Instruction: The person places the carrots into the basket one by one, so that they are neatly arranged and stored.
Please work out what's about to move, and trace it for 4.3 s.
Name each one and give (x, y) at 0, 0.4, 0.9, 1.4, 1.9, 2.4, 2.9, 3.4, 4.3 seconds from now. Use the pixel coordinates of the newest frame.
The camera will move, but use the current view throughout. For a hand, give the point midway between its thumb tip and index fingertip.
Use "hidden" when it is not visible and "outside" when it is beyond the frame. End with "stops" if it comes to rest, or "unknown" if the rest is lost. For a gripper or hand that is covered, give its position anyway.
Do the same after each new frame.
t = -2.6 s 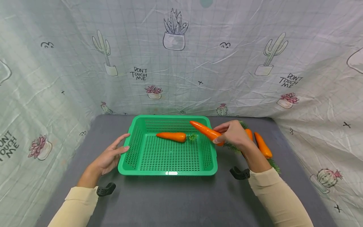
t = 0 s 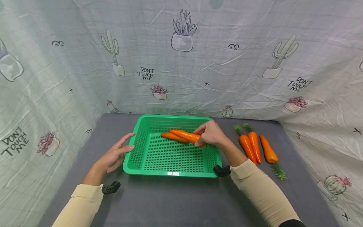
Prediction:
orange toy carrot with green leaves: (188, 137) (186, 137) (183, 138) (180, 138) (178, 137) (177, 138) (175, 138) stops
right hand: (194, 140) (192, 141) (189, 141) (186, 140) (183, 140) (181, 140) stops

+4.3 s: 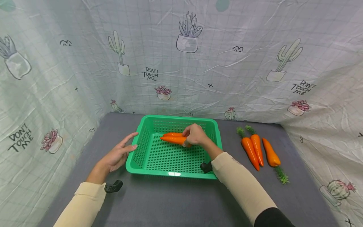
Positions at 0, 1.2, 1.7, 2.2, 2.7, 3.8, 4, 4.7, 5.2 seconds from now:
right hand: (182, 142) (181, 142) (181, 143) (182, 143) (182, 141) (187, 134) (190, 131) (200, 130) (205, 128)

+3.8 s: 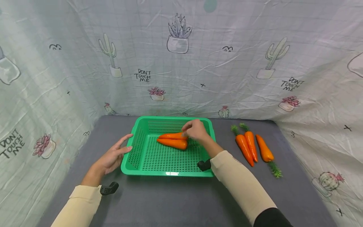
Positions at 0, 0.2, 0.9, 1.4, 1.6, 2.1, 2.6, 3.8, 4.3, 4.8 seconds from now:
right hand: (181, 133) (184, 131) (194, 129) (199, 128) (202, 127) (210, 128) (220, 130) (241, 141) (246, 145) (245, 146)

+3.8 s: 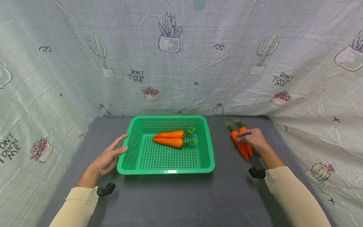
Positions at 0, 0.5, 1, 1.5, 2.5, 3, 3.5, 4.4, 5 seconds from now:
orange toy carrot with green leaves: (239, 144) (239, 144) (239, 144) (235, 144) (232, 140) (229, 137) (226, 137) (215, 140) (209, 140)
right hand: (236, 138) (240, 141) (240, 142) (236, 144) (232, 141) (230, 138) (227, 136) (219, 137) (216, 137)

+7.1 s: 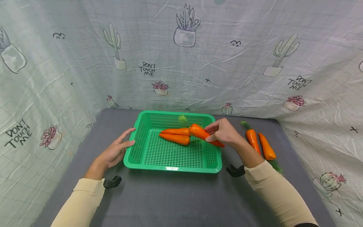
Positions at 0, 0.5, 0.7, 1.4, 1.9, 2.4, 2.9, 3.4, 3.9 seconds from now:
orange toy carrot with green leaves: (205, 135) (199, 135) (196, 136) (190, 136) (187, 137) (183, 138) (178, 137) (174, 139) (173, 141)
right hand: (204, 135) (198, 136) (196, 137) (190, 137) (186, 138) (182, 138) (178, 138) (174, 140) (172, 142)

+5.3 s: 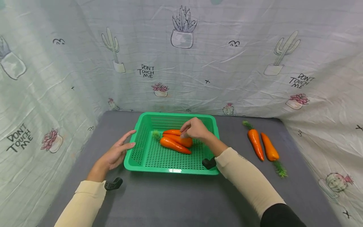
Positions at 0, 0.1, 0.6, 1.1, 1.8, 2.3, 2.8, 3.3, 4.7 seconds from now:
right hand: (179, 135) (181, 134) (190, 129) (200, 125) (218, 123) (230, 126) (238, 128) (244, 130) (250, 137)

